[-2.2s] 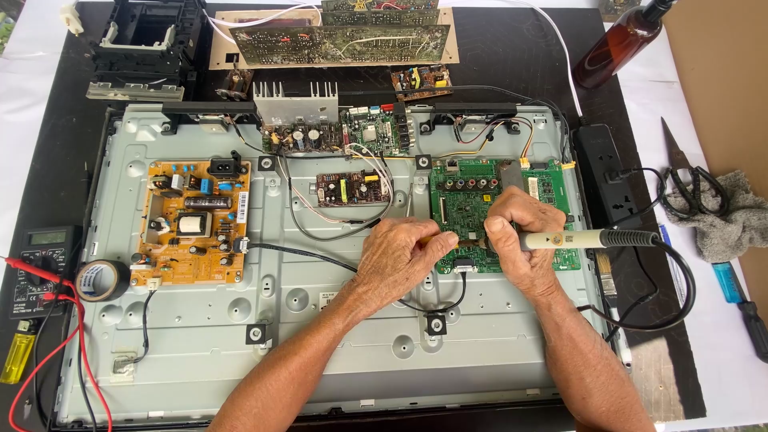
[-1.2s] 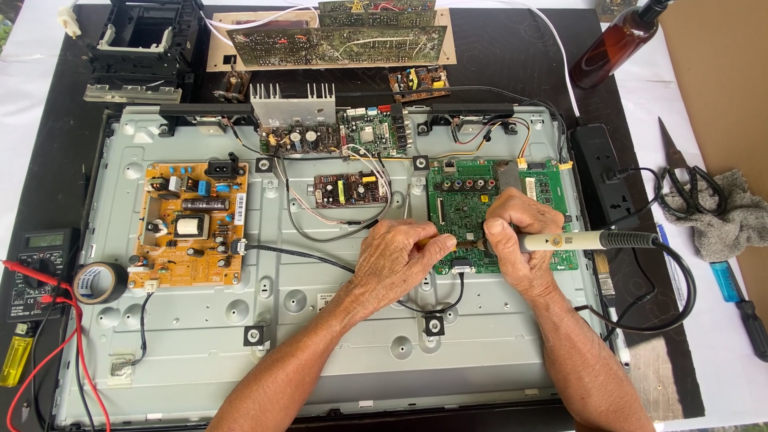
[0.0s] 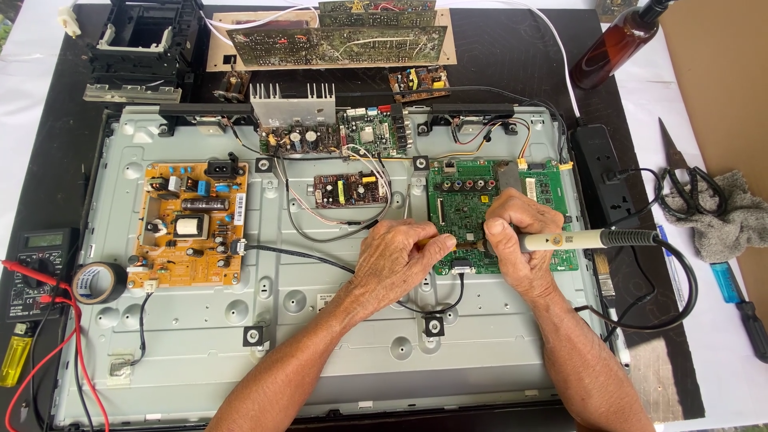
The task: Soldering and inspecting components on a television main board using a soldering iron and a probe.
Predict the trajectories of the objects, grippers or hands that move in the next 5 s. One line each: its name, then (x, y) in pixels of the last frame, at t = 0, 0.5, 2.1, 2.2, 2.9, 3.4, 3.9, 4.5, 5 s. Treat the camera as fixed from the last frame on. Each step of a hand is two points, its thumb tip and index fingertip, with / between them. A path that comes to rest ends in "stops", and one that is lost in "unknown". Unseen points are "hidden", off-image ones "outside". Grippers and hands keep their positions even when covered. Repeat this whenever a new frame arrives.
cream-handled soldering iron: (557, 241) (558, 242) (556, 242) (556, 242) (557, 239) (557, 233) (570, 231) (563, 239) (603, 217)
yellow solder wire spool: (425, 242) (425, 243) (426, 242) (426, 242) (427, 241) (426, 240) (448, 228) (447, 230) (454, 230)
left hand: (449, 238)/(435, 261) (452, 238)/(434, 261) (448, 237)/(434, 260) (449, 237)/(434, 260) (450, 237)/(436, 258) (450, 236)/(435, 256) (436, 215)/(446, 237) (431, 219)/(444, 240) (433, 221)/(451, 244)
right hand: (487, 215)/(491, 242) (489, 215)/(492, 242) (486, 215)/(491, 243) (487, 215)/(491, 242) (487, 212)/(491, 240) (486, 209)/(490, 237) (483, 219)/(478, 216) (479, 213)/(477, 225) (508, 198)/(514, 215)

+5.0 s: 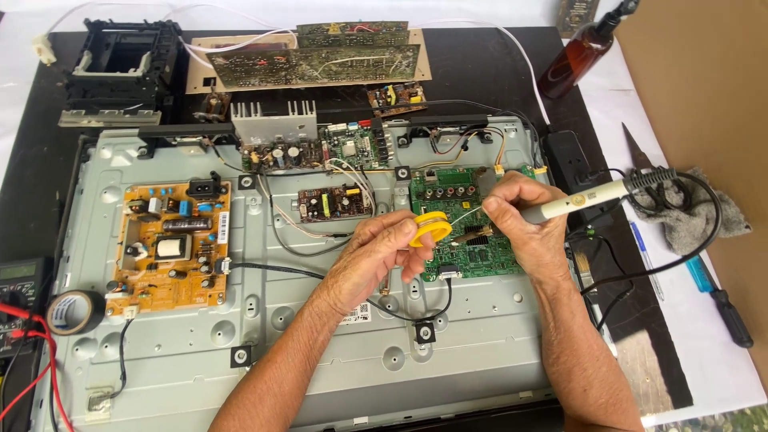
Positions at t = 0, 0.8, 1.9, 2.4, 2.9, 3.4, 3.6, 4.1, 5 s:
cream-handled soldering iron: (566, 205) (575, 195) (522, 183) (509, 190) (524, 191) (522, 194) (523, 193) (518, 196) (524, 198)
yellow solder wire spool: (430, 228) (417, 222) (410, 235) (411, 236) (411, 235) (410, 235) (410, 236) (405, 235) (396, 232)
left hand: (409, 220)/(429, 242) (411, 215)/(416, 228) (412, 228)/(403, 247) stops
right hand: (479, 194)/(486, 210) (526, 179)/(506, 192) (469, 200)/(473, 204) (457, 205)/(464, 209) (465, 203)/(470, 208) stops

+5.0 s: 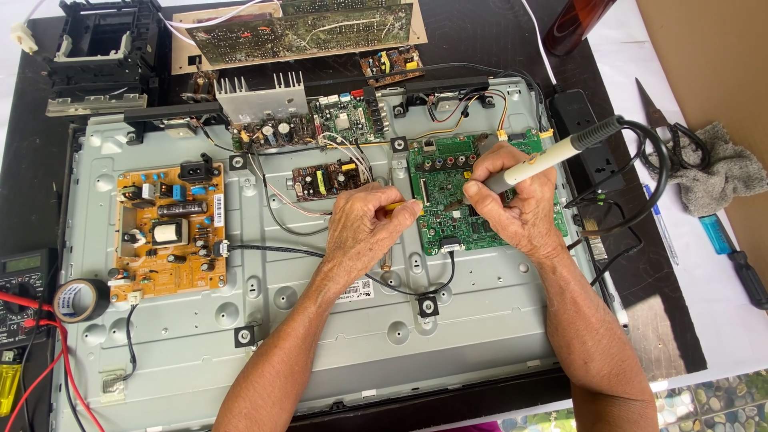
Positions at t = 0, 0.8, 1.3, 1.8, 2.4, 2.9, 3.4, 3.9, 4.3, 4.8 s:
cream-handled soldering iron: (533, 166) (524, 173) (520, 171) (520, 171) (521, 170) (519, 172) (517, 174) (517, 176) (511, 181) (553, 174)
right hand: (467, 177)/(473, 185) (460, 181)/(467, 187) (458, 180)/(464, 185) (458, 181)/(464, 187) (458, 180)/(465, 186) (456, 180)/(465, 188) (453, 181)/(464, 189) (454, 181)/(464, 190) (453, 184)/(464, 193) (478, 173)/(484, 183)

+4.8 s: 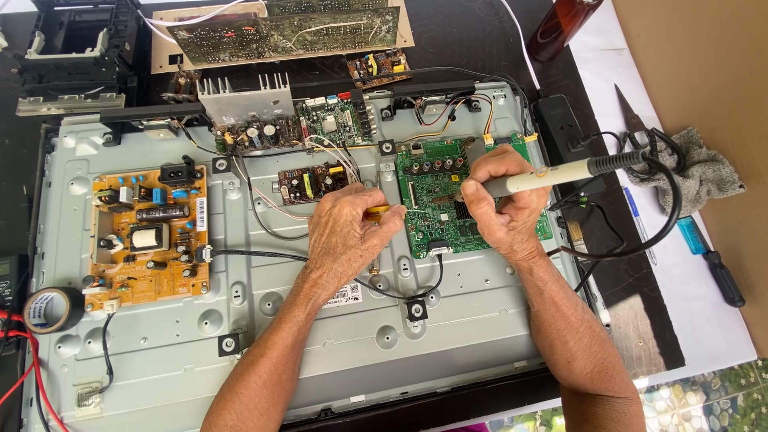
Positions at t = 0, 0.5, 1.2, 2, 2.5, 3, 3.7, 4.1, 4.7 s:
cream-handled soldering iron: (538, 179) (511, 189) (507, 189) (506, 191) (503, 190) stops
right hand: (465, 177)/(471, 187) (445, 189)/(455, 199) (444, 190)/(452, 198) (443, 193)/(453, 202) (442, 193)/(451, 202) (443, 190)/(452, 200) stops

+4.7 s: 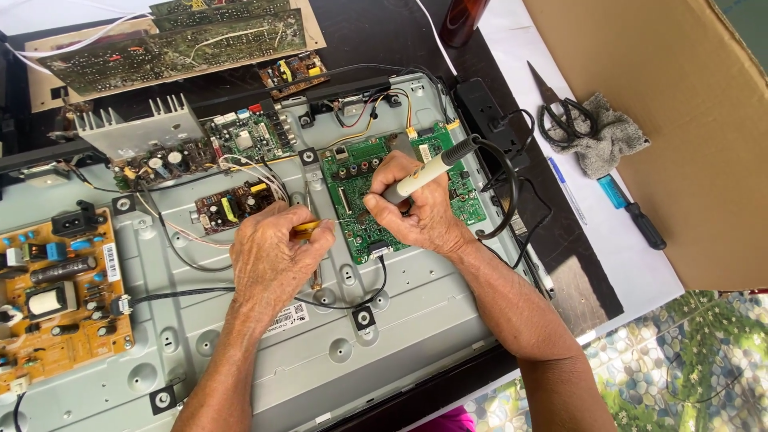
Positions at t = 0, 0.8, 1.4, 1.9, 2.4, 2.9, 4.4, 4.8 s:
cream-handled soldering iron: (415, 181) (413, 178) (401, 189) (418, 185) (431, 182) (424, 180) (427, 182) (422, 178)

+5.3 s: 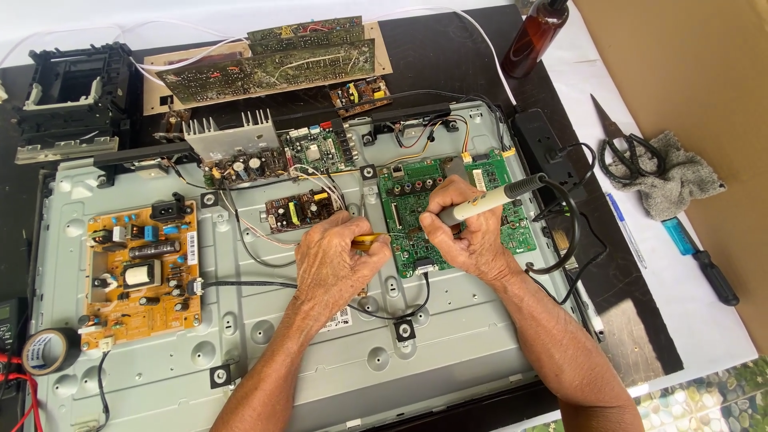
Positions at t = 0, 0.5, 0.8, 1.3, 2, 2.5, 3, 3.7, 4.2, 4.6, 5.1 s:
cream-handled soldering iron: (475, 206) (471, 212) (470, 211) (472, 213) (469, 215) (468, 206) (481, 207) (476, 209) (484, 207) (488, 205) (497, 200)

